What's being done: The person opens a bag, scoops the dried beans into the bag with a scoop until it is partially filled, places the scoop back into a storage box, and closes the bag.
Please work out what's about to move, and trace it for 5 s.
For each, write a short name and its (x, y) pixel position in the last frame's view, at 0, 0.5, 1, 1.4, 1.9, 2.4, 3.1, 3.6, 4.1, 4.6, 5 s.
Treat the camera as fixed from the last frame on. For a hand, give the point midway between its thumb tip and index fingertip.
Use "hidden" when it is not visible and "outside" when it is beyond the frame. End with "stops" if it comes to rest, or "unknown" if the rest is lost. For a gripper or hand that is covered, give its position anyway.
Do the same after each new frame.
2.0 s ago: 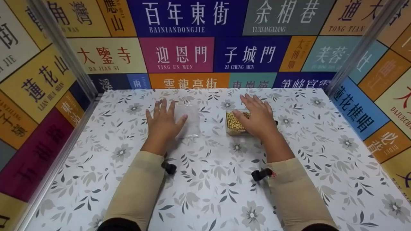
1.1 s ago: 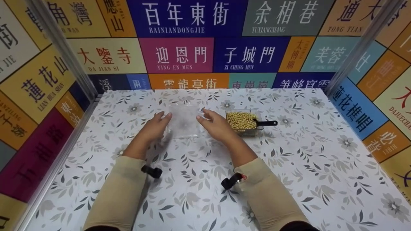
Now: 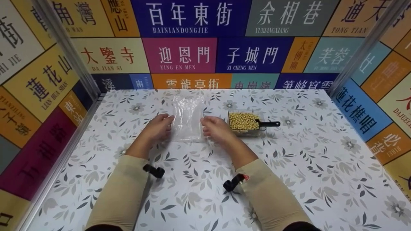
clear plastic zip bag: (188, 119) (190, 118) (191, 115) (199, 110) (220, 107) (225, 108) (223, 117) (225, 117) (229, 121) (227, 123) (227, 124)
left hand: (175, 112) (177, 112) (181, 112) (188, 106) (207, 104) (213, 105) (211, 101) (213, 100) (226, 99) (231, 97) (232, 98)
right hand: (207, 116) (207, 113) (210, 112) (220, 106) (239, 105) (244, 105) (244, 104) (242, 103) (245, 94) (236, 95) (235, 97)

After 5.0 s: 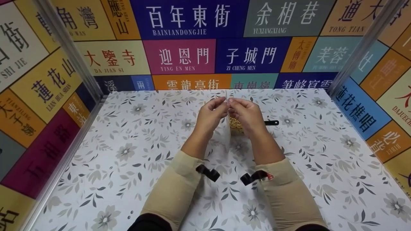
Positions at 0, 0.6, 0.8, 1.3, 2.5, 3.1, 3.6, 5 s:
left hand: (230, 98) (231, 99) (231, 99) (231, 101) (227, 102) (230, 104) (229, 103) (217, 99)
right hand: (233, 97) (230, 100) (230, 100) (231, 103) (230, 103) (232, 101) (233, 101) (243, 101)

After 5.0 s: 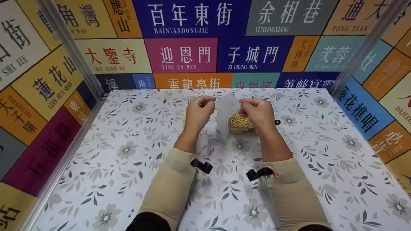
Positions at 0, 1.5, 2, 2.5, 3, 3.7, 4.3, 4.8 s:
clear plastic zip bag: (225, 115) (223, 115) (215, 111) (205, 111) (205, 112) stops
black plastic scoop: (277, 122) (277, 122) (277, 122) (277, 122) (277, 122) (255, 118) (252, 117) (251, 116)
left hand: (218, 98) (221, 100) (212, 101) (202, 100) (204, 102) (207, 102) stops
right hand: (245, 100) (245, 99) (246, 97) (255, 97) (264, 105) (264, 119) (265, 115) (265, 114)

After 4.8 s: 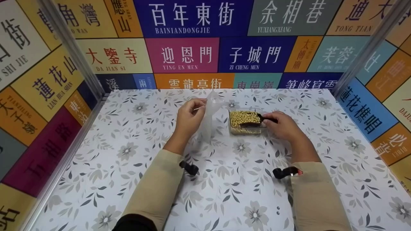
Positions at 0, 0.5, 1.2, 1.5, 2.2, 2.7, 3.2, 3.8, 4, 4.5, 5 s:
black plastic scoop: (254, 119) (255, 116) (254, 112) (251, 108) (226, 98) (221, 95) (220, 92) (219, 92) (221, 91) (238, 95) (256, 109)
left hand: (209, 104) (209, 104) (210, 104) (210, 104) (210, 103) (208, 99) (205, 97) (201, 94) (201, 95) (204, 97) (207, 99)
right hand: (267, 116) (268, 113) (268, 110) (266, 106) (245, 94) (239, 90) (240, 87) (240, 87) (242, 87) (259, 92) (274, 106)

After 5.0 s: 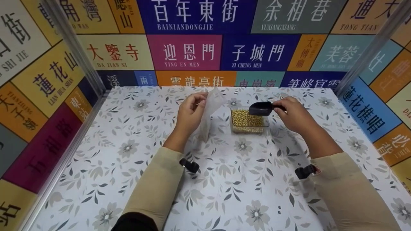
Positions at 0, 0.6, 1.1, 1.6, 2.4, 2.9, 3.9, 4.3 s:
black plastic scoop: (261, 108) (262, 111) (258, 115) (254, 116) (249, 118) (248, 119) (250, 115) (254, 107)
right hand: (277, 105) (275, 106) (268, 110) (263, 110) (257, 114) (257, 113) (266, 112) (270, 106)

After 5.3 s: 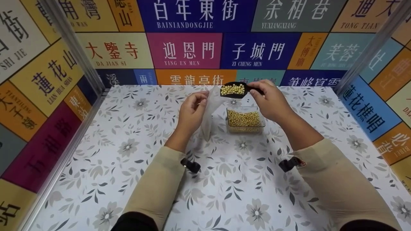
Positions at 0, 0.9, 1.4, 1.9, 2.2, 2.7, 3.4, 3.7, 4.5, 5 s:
black plastic scoop: (235, 90) (232, 89) (246, 92) (255, 110) (258, 118) (254, 119) (249, 119) (248, 120) stops
right hand: (253, 85) (248, 83) (263, 87) (270, 104) (270, 111) (265, 114) (259, 115) (257, 117) (258, 115) (260, 114)

